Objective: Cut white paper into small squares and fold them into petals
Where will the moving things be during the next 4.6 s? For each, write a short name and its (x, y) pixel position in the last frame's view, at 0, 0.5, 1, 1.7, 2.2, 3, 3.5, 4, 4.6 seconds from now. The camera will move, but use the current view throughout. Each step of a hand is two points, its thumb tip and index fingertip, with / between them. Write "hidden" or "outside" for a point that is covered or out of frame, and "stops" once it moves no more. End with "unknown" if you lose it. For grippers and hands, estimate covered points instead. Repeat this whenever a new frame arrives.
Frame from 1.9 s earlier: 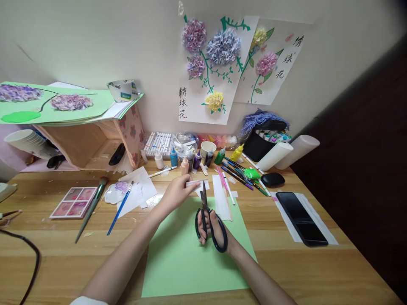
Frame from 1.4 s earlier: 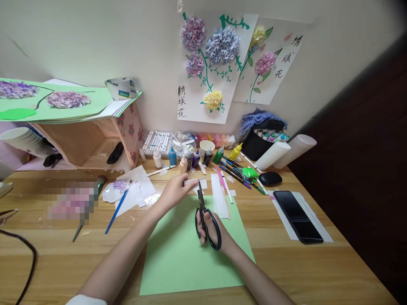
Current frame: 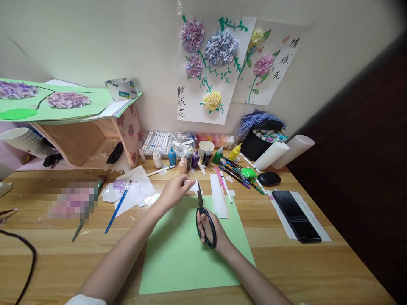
black-handled scissors: (202, 212) (203, 211) (207, 207) (210, 206) (202, 211) (204, 210) stops
left hand: (195, 180)/(187, 189) (196, 182)/(188, 191) (196, 179)/(187, 190) (196, 178)/(191, 188) (190, 174)/(185, 184) (198, 181)/(192, 191) stops
right hand: (201, 212)/(198, 222) (203, 211)/(198, 221) (211, 201)/(197, 213) (214, 203)/(198, 210) (209, 211)/(193, 223) (210, 208)/(197, 220) (202, 211)/(199, 221) (207, 208)/(199, 219) (202, 209)/(200, 219)

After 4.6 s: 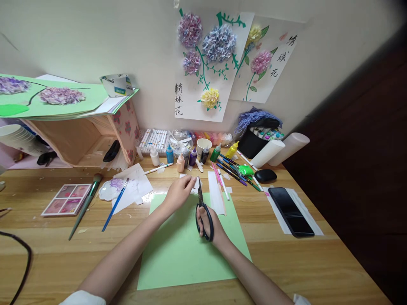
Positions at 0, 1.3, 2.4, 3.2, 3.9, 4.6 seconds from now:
black-handled scissors: (202, 206) (240, 189) (243, 191) (240, 194) (239, 193) (206, 212)
white paper strip: (216, 193) (215, 192) (219, 196) (212, 198) (207, 184) (195, 179)
white paper strip: hidden hidden (219, 214) (208, 210) (220, 197) (223, 202)
left hand: (196, 178)/(191, 189) (215, 183)/(212, 180) (228, 188)/(219, 181) (210, 193)/(212, 187) (205, 184)/(208, 179) (191, 175)/(187, 180)
right hand: (199, 206)/(197, 216) (247, 183)/(231, 196) (226, 191)/(231, 191) (222, 196)/(228, 194) (222, 198)/(226, 196) (214, 212)/(196, 225)

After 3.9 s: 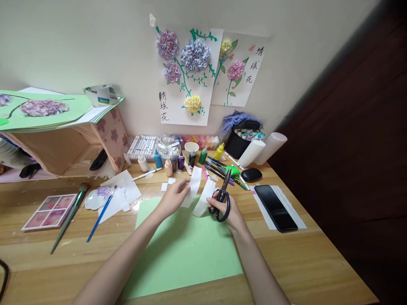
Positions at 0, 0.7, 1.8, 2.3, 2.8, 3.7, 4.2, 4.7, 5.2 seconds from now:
black-handled scissors: (223, 193) (191, 215) (191, 214) (192, 213) (193, 211) (192, 213) (189, 217) stops
white paper strip: (192, 186) (180, 183) (179, 186) (182, 189) (183, 191) (177, 188) stops
left hand: (190, 187)/(194, 182) (176, 178)/(173, 184) (180, 182)/(177, 186) (181, 184)/(178, 189) (183, 186)/(180, 192) (175, 180)/(172, 187) (180, 183)/(176, 191) (182, 183)/(176, 191) (179, 182)/(169, 192)
right hand: (207, 199)/(212, 197) (197, 214)/(182, 228) (188, 214)/(187, 223) (195, 211)/(187, 223) (196, 210)/(189, 221) (198, 208)/(186, 225) (193, 213)/(184, 230) (191, 215)/(186, 230) (188, 216)/(187, 228)

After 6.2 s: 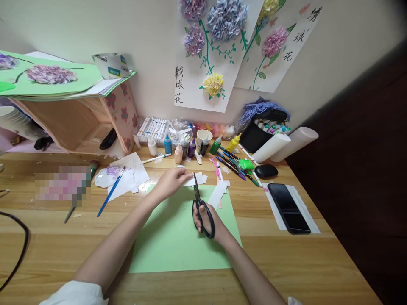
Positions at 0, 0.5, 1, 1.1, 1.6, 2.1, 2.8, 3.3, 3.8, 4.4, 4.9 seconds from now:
black-handled scissors: (199, 204) (199, 201) (197, 203) (197, 204) (199, 204) (197, 203) (199, 204) (198, 205) (200, 204) (215, 194) (213, 193)
white paper strip: (189, 180) (184, 178) (186, 173) (188, 174) (190, 177) (188, 178) (189, 179) (188, 179) (189, 179) (198, 186) (196, 175)
left hand: (194, 174)/(186, 183) (182, 169)/(174, 179) (183, 167)/(177, 176) (185, 169)/(179, 177) (188, 172)/(182, 180) (188, 170)/(181, 179) (191, 173)/(182, 182) (190, 173)/(183, 181) (190, 173)/(182, 180) (199, 179)/(192, 189) (194, 170)/(184, 178)
right hand: (200, 205)/(195, 214) (197, 197)/(194, 210) (204, 201)/(190, 216) (203, 201)/(191, 216) (202, 203)/(192, 215) (194, 205)/(193, 213) (202, 207)/(193, 216) (195, 205)/(194, 215) (198, 203)/(196, 215) (205, 191)/(202, 196) (218, 188)/(201, 196)

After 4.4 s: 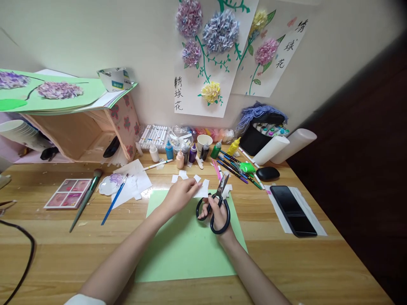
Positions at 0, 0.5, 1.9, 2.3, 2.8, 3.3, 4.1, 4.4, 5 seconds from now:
black-handled scissors: (218, 198) (216, 198) (201, 207) (203, 207) (203, 205) (221, 196) (201, 208) stops
white paper strip: (201, 191) (198, 180) (197, 181) (197, 183) (196, 185) (208, 197) (195, 182) stops
left hand: (202, 183)/(195, 194) (196, 175)/(187, 184) (195, 175)/(189, 185) (198, 178)/(191, 188) (198, 180)/(188, 189) (209, 195)/(204, 197) (198, 180)/(193, 184) stops
right hand: (208, 196)/(205, 201) (221, 193)/(204, 201) (206, 210)/(195, 218) (207, 209)/(196, 217) (205, 206)/(196, 215) (211, 194)/(210, 203) (205, 206)/(192, 218) (205, 206)/(193, 218) (201, 209)/(195, 219)

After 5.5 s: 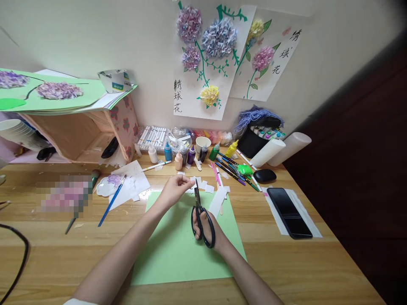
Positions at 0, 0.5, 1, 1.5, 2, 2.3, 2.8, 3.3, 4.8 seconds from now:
black-handled scissors: (199, 210) (200, 209) (232, 192) (244, 188) (206, 210) (204, 212) stops
white paper strip: (218, 202) (218, 202) (218, 202) (213, 207) (182, 188) (180, 193) stops
left hand: (199, 181)/(191, 185) (199, 184)/(192, 186) (202, 187)/(203, 186) (218, 193)/(214, 197) (192, 177)/(183, 188) (191, 182)/(181, 192) (189, 183)/(181, 193) (190, 184)/(182, 194) (190, 181)/(180, 191)
right hand: (202, 211)/(193, 221) (199, 209)/(195, 220) (254, 191)/(225, 200) (261, 189)/(232, 196) (221, 210)/(199, 224) (210, 214)/(200, 228) (210, 215)/(199, 229) (206, 216)/(199, 228) (201, 217)/(200, 224)

